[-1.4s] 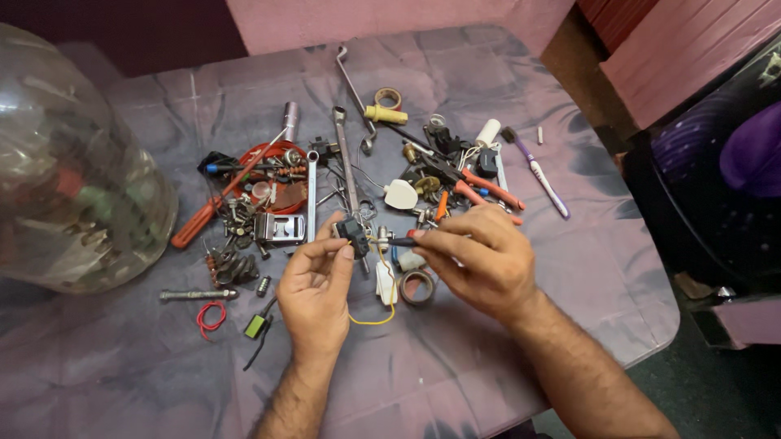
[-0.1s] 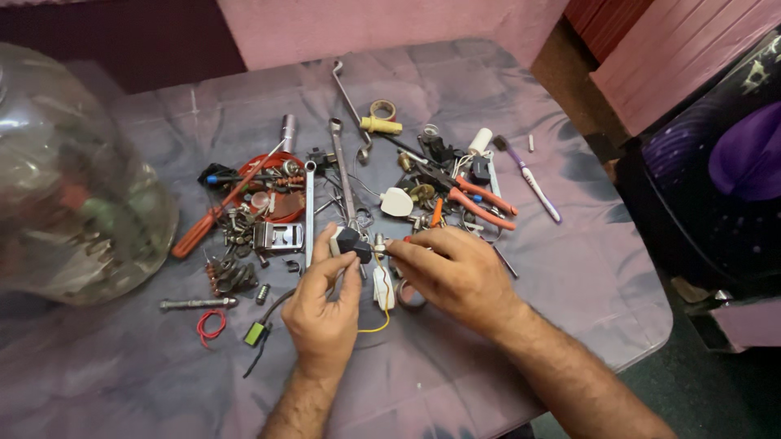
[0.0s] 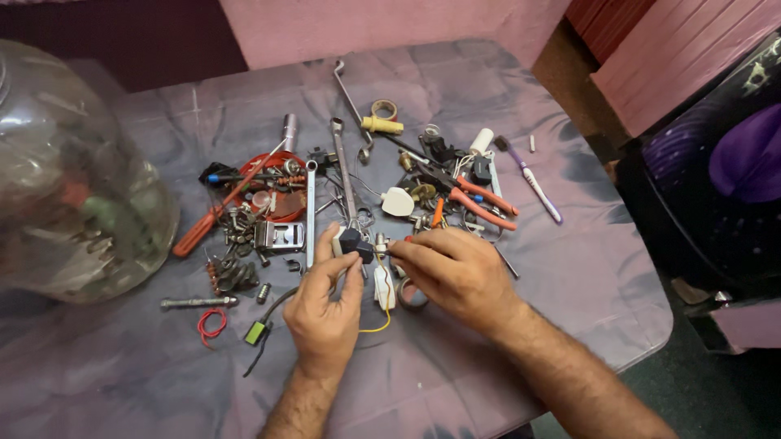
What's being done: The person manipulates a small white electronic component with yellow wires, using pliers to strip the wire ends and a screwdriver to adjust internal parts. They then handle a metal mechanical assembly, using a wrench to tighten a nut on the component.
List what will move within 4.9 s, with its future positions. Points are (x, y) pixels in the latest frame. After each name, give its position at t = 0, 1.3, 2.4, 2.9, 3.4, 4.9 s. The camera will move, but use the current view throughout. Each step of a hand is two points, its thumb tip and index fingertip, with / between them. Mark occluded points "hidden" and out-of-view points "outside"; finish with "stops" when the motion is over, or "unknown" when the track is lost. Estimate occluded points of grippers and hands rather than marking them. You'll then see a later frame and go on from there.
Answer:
left hand: (357, 264)/(349, 253) (367, 270)/(359, 260) (368, 269)/(362, 262) (366, 269)/(358, 261) (356, 262)/(348, 251) (353, 265)/(344, 254)
right hand: (397, 268)/(397, 245) (393, 264)/(396, 259) (392, 269)/(396, 259) (389, 267)/(393, 256) (394, 264)/(395, 244) (385, 279)/(391, 261)

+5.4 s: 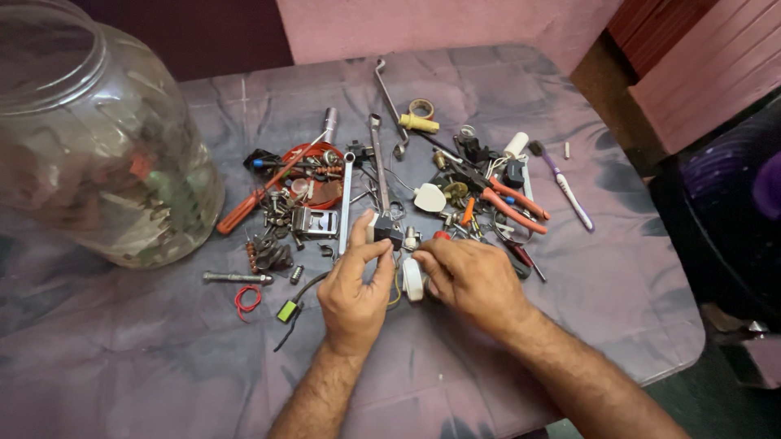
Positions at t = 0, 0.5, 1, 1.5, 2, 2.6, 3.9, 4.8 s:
black and white switch with yellow wire: (384, 233) (386, 234) (385, 234) (386, 232) (387, 233) (389, 235) (387, 232) (401, 228)
small black screwdriver with yellow cap: (412, 251) (413, 252) (412, 250) (418, 252) (430, 255) (420, 254) (417, 254) (441, 241)
right hand: (416, 260)/(421, 252) (417, 257)/(422, 252) (412, 258)/(418, 250) (412, 259)/(418, 250) (414, 257)/(422, 248) (411, 262)/(415, 249) (407, 254)/(415, 248) (422, 246)/(419, 228)

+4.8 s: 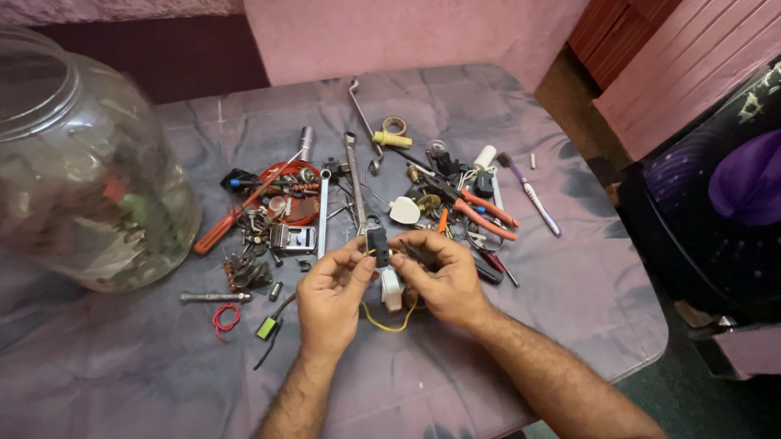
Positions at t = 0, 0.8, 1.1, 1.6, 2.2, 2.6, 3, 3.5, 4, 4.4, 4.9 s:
black and white switch with yellow wire: (377, 245) (354, 253) (351, 254) (352, 254) (357, 250) (355, 249) (361, 250) (362, 251) (361, 254) (362, 255) (347, 248)
small black screwdriver with yellow cap: (416, 256) (404, 266) (399, 271) (388, 268) (386, 265) (386, 265) (389, 265) (387, 264) (400, 269) (399, 269) (404, 260)
left hand: (367, 264)/(366, 258) (338, 253)/(363, 236) (334, 256)/(358, 237) (337, 253)/(354, 234) (347, 256)/(350, 236) (347, 253)/(350, 235) (351, 255)/(353, 237) (355, 257)/(353, 238) (352, 258)/(352, 238) (355, 259)/(355, 239) (327, 247)/(348, 236)
right hand: (398, 262)/(395, 245) (419, 252)/(407, 236) (401, 275)/(400, 259) (396, 278)/(394, 260) (394, 275)/(392, 259) (389, 274)/(392, 261) (388, 278)/(389, 264) (389, 273)/(388, 262) (392, 272)/(391, 269) (389, 270)/(388, 278) (394, 266)/(393, 249)

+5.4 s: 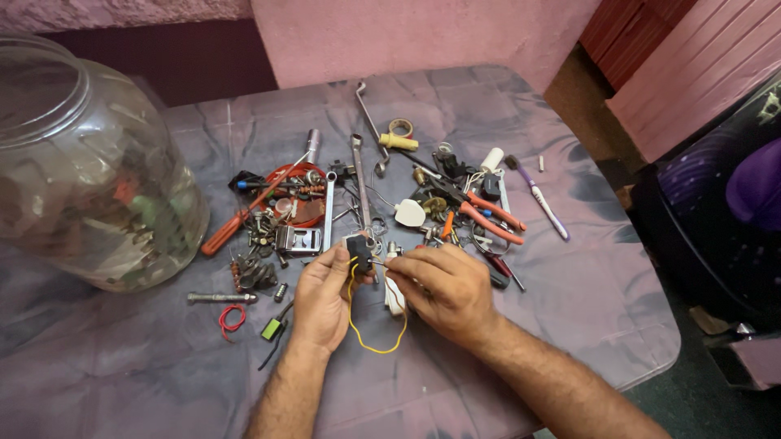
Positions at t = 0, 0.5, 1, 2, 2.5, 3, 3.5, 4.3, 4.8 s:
black and white switch with yellow wire: (358, 252) (361, 252) (360, 250) (364, 252) (360, 248) (319, 243) (286, 241) (333, 247) (352, 255)
small black screwdriver with yellow cap: (389, 267) (391, 264) (391, 262) (403, 266) (400, 262) (393, 320) (387, 365) (472, 331) (502, 292)
left hand: (341, 249)/(364, 239) (349, 252)/(356, 235) (352, 253)/(355, 233) (362, 261)/(356, 239) (350, 255)/(351, 236) (304, 247)/(319, 231) (268, 240)/(289, 230) (317, 241)/(336, 232) (334, 247)/(351, 244)
right hand: (391, 277)/(393, 259) (397, 274)/(394, 260) (394, 271)/(397, 258) (396, 270)/(395, 259) (400, 260)/(399, 260) (364, 343)/(369, 276) (373, 356)/(375, 340) (437, 300)/(454, 316) (476, 259)/(486, 285)

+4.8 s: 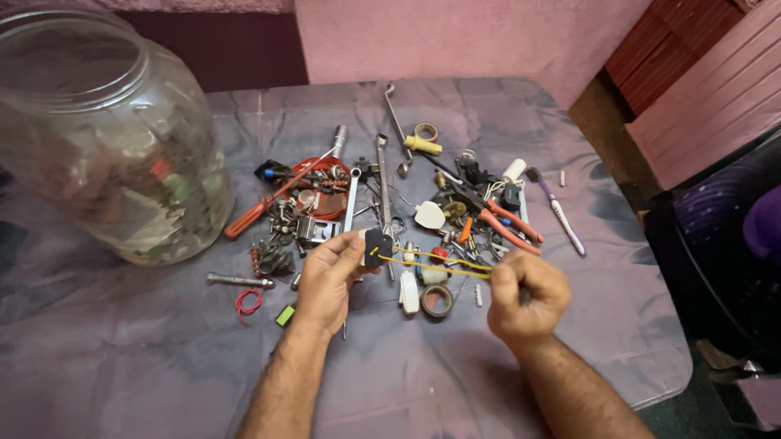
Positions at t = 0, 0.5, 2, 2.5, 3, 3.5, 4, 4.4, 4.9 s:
black and white switch with yellow wire: (376, 248) (349, 236) (366, 225) (371, 232) (345, 225) (348, 224) (336, 227) stops
small black screwdriver with yellow cap: (524, 295) (431, 367) (513, 222) (514, 217) (493, 231) hidden hidden hidden hidden
left hand: (357, 239)/(372, 238) (326, 231)/(345, 227) (374, 246)/(362, 208) (373, 251)/(368, 216) (356, 242)/(338, 209) (353, 242)/(335, 205) (351, 244)/(326, 206) (346, 239)/(321, 198) (332, 238)/(318, 198)
right hand: (500, 261)/(507, 287) (415, 345)/(446, 350) (496, 207)/(479, 212) (498, 196)/(488, 199) (474, 212)/(468, 212) (472, 209)/(465, 209) (462, 218)/(455, 215) (460, 222)/(456, 214) (456, 224)/(455, 213)

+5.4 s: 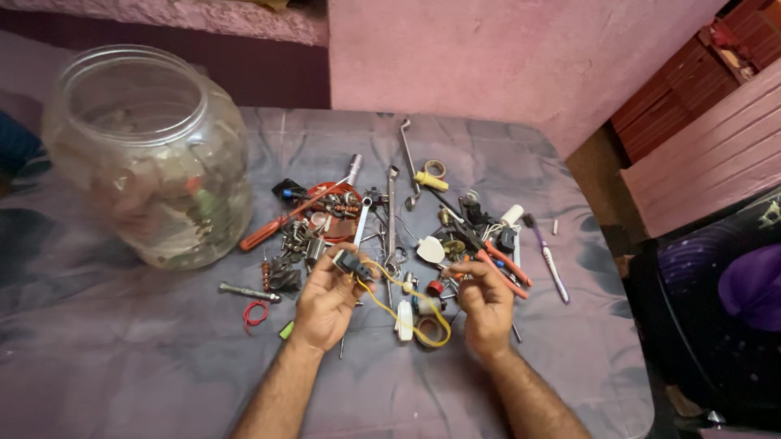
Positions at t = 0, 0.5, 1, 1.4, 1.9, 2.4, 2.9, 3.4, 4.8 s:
black and white switch with yellow wire: (351, 265) (370, 275) (387, 286) (386, 287) (327, 245) outside hidden hidden hidden
small black screwdriver with yellow cap: hidden (442, 324) (434, 316) (430, 318) (427, 310) (427, 310) (432, 309) (380, 341) (375, 349)
dark metal mechanical assembly: (284, 277) (284, 277) (284, 277) (284, 277) (284, 277) (284, 277) (284, 277) (278, 282) (391, 282)
left hand: (349, 274)/(353, 248) (366, 283)/(374, 257) (381, 293)/(390, 273) (379, 292)/(391, 271) (317, 254)/(326, 236) outside (150, 154)/(121, 128) (264, 261)/(261, 250) (385, 286)/(388, 266)
right hand: (466, 286)/(457, 268) (410, 318)/(420, 298) (408, 310)/(415, 293) (412, 306)/(412, 293) (403, 306)/(403, 288) (404, 305)/(406, 281) (411, 304)/(415, 278) (381, 346)/(375, 333) (403, 303)/(403, 316)

